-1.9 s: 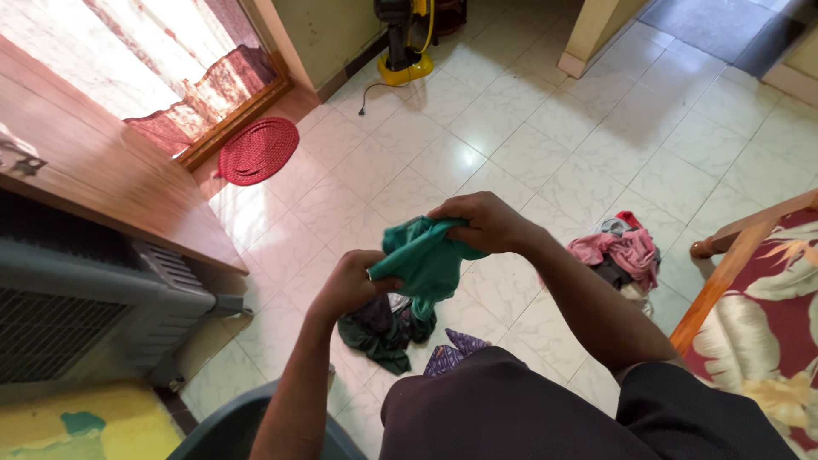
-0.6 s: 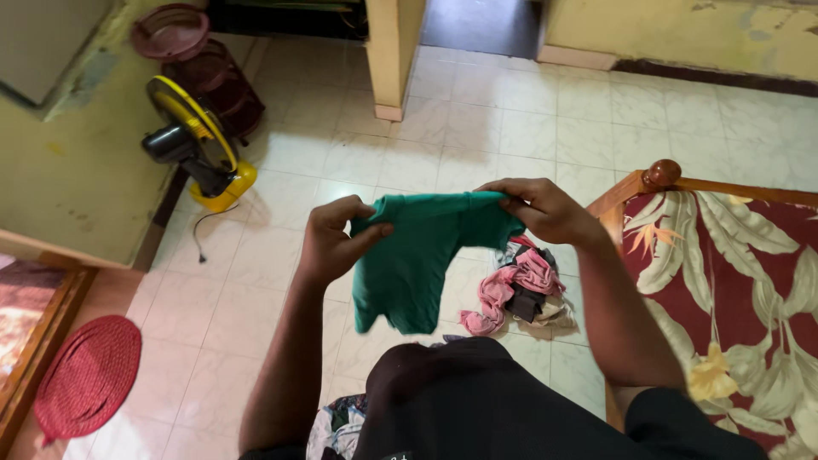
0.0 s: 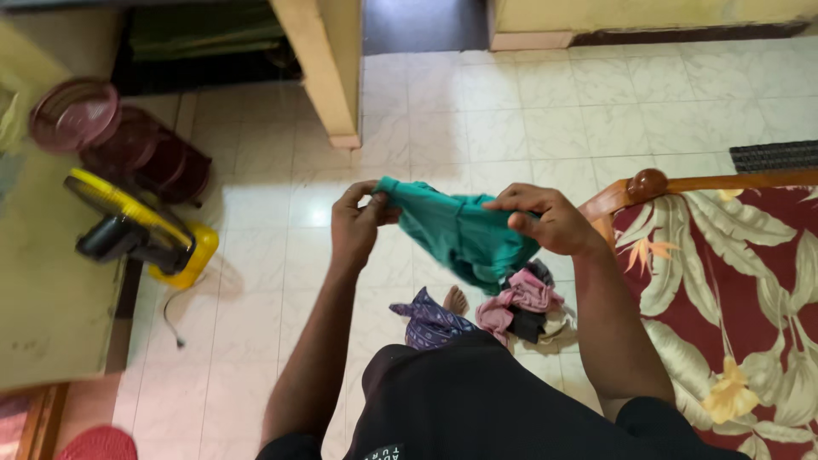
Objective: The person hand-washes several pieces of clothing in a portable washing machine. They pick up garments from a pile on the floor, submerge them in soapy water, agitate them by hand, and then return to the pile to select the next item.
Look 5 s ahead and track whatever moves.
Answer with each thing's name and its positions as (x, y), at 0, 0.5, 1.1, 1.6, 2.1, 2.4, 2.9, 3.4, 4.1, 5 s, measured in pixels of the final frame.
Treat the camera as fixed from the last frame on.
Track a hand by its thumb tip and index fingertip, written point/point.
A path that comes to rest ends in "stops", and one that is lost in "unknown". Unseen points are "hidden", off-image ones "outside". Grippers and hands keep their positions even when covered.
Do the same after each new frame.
teal green garment: (460, 234) (519, 51) outside outside outside outside outside outside outside outside
left hand: (383, 198)/(388, 191) (448, 63)/(443, 44) outside outside outside outside outside outside outside outside
right hand: (505, 224)/(491, 212) (600, 12)/outside outside outside outside outside outside outside outside outside

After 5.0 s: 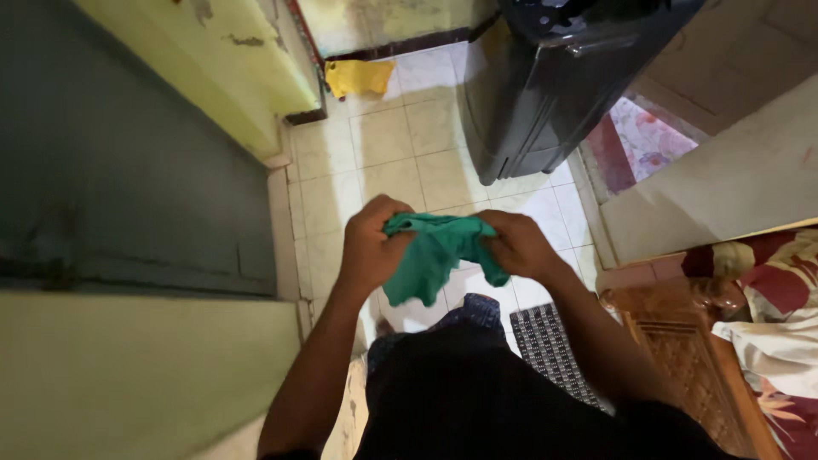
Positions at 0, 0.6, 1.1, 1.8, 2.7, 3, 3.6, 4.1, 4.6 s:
teal green garment: (435, 250) (372, 22) outside outside outside outside outside outside outside
left hand: (413, 231)/(412, 217) outside outside outside outside outside outside outside outside
right hand: (490, 237)/(472, 217) (436, 49)/(441, 28) outside outside outside outside outside outside outside

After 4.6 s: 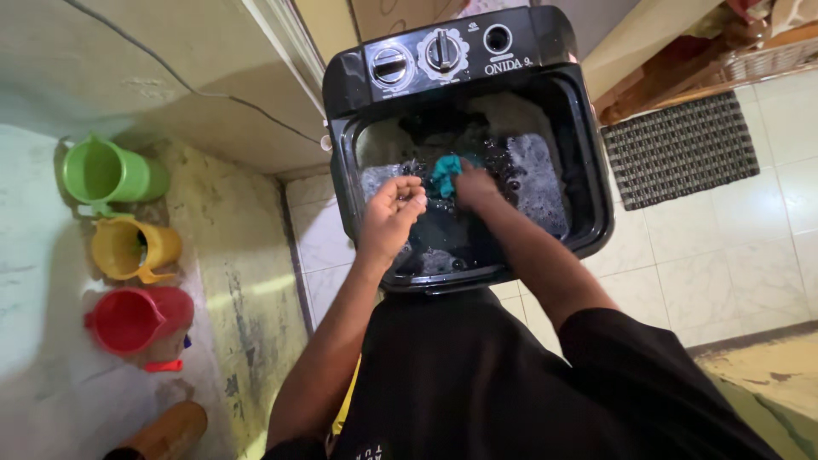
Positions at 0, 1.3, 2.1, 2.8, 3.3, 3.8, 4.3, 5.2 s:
teal green garment: (446, 176) (448, 191) (514, 138) (449, 201) (507, 142) (451, 179) (456, 177) (450, 195)
left hand: (422, 199)/(420, 183) (430, 204)/(425, 186) (433, 177)/(432, 159) (433, 213)/(428, 194) (431, 180)/(437, 166) (419, 210)/(423, 201) (436, 197)/(441, 192) (439, 219)/(438, 209)
right hand: (459, 198)/(454, 184) (460, 199)/(463, 197) (542, 146)/(533, 116) (466, 206)/(460, 198) (546, 134)/(533, 116) (465, 192)/(460, 175) (478, 166)/(468, 157) (458, 192)/(459, 189)

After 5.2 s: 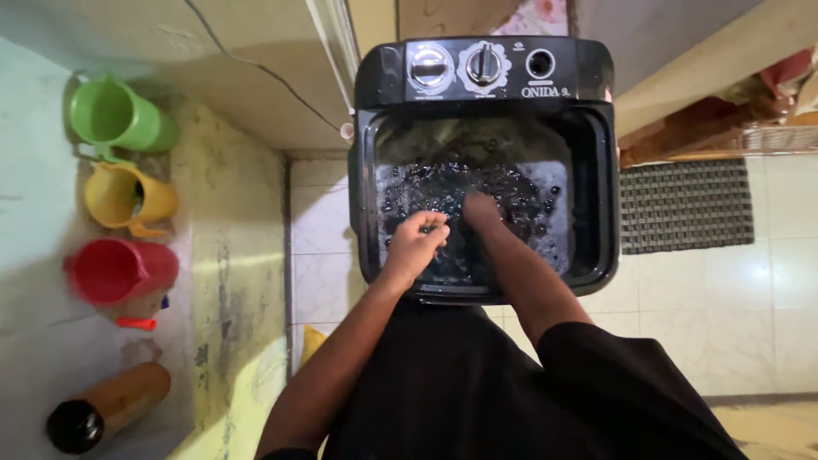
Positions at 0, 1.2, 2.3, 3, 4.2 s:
teal green garment: (458, 204) (451, 199) (475, 178) (507, 176) (476, 201)
left hand: (447, 228)/(448, 218) (444, 231)/(446, 224) (443, 207)/(447, 201) (454, 199)/(459, 195) (432, 198)/(437, 199)
right hand: (466, 203)/(468, 201) (464, 197)/(463, 188) (489, 163)/(474, 150) (533, 151)/(518, 138) (504, 187)/(486, 177)

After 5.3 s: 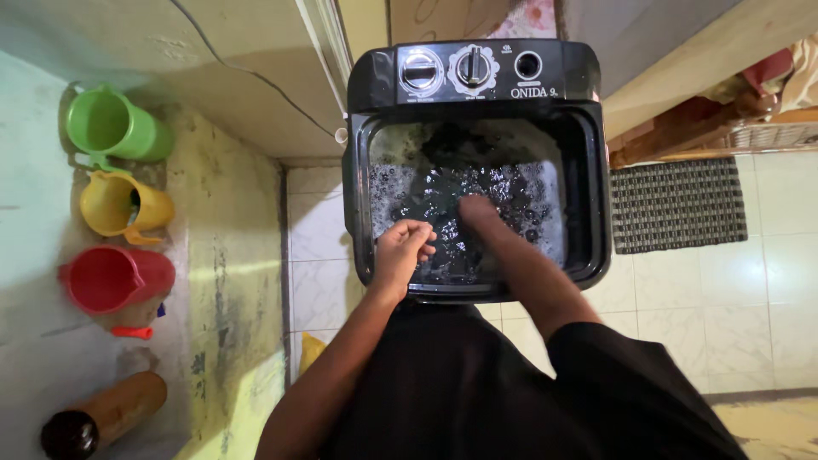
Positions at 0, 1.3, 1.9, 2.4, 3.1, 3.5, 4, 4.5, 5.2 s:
teal green garment: (447, 207) (440, 217) (508, 164) (455, 189) (496, 178) (476, 170) (447, 210) (490, 175) (452, 192)
left hand: (426, 226)/(431, 228) (423, 233)/(430, 233) (439, 217)/(445, 220) (428, 222)/(434, 223) (438, 217)/(447, 220) (437, 215)/(449, 215) (419, 235)/(427, 237) (443, 211)/(451, 214) (438, 224)/(447, 221)
right hand: (466, 211)/(462, 209) (450, 218)/(452, 216) (553, 137)/(539, 126) (478, 193)/(461, 185) (524, 149)/(521, 142) (520, 128)/(515, 120) (455, 208)/(457, 200) (530, 131)/(527, 123) (468, 201)/(467, 199)

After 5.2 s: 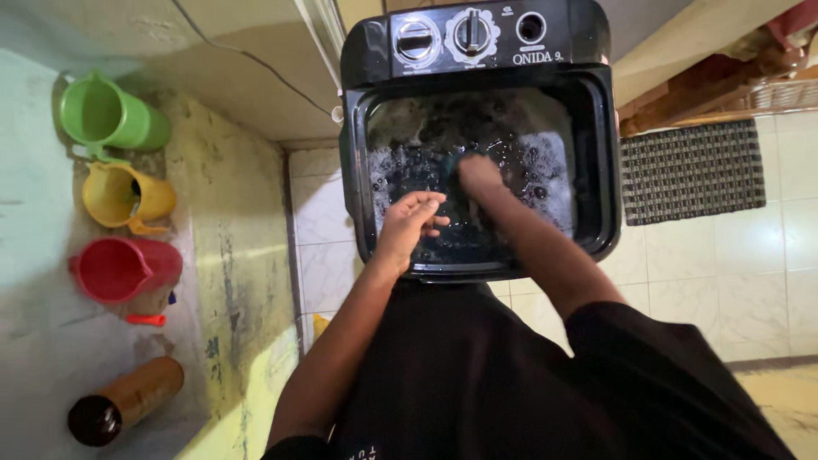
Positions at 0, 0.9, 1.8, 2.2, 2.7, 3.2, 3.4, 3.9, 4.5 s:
teal green garment: (450, 169) (504, 122) (472, 170) (520, 118) (459, 184) (495, 147) (539, 105) (454, 177) (473, 171)
left hand: (432, 203)/(442, 199) (434, 184)/(443, 185) (437, 193)/(445, 194) (449, 181)/(459, 180) (434, 212)/(442, 212) (433, 188)/(440, 189) (442, 179)/(448, 179) (449, 203)/(456, 196) (440, 192)/(447, 193)
right hand: (467, 178)/(466, 176) (567, 60)/(557, 51) (495, 142)/(480, 134) (577, 46)/(571, 33) (463, 172)/(465, 170) (528, 117)/(508, 104) (594, 45)/(572, 40) (461, 187)/(462, 185) (504, 141)/(486, 133)

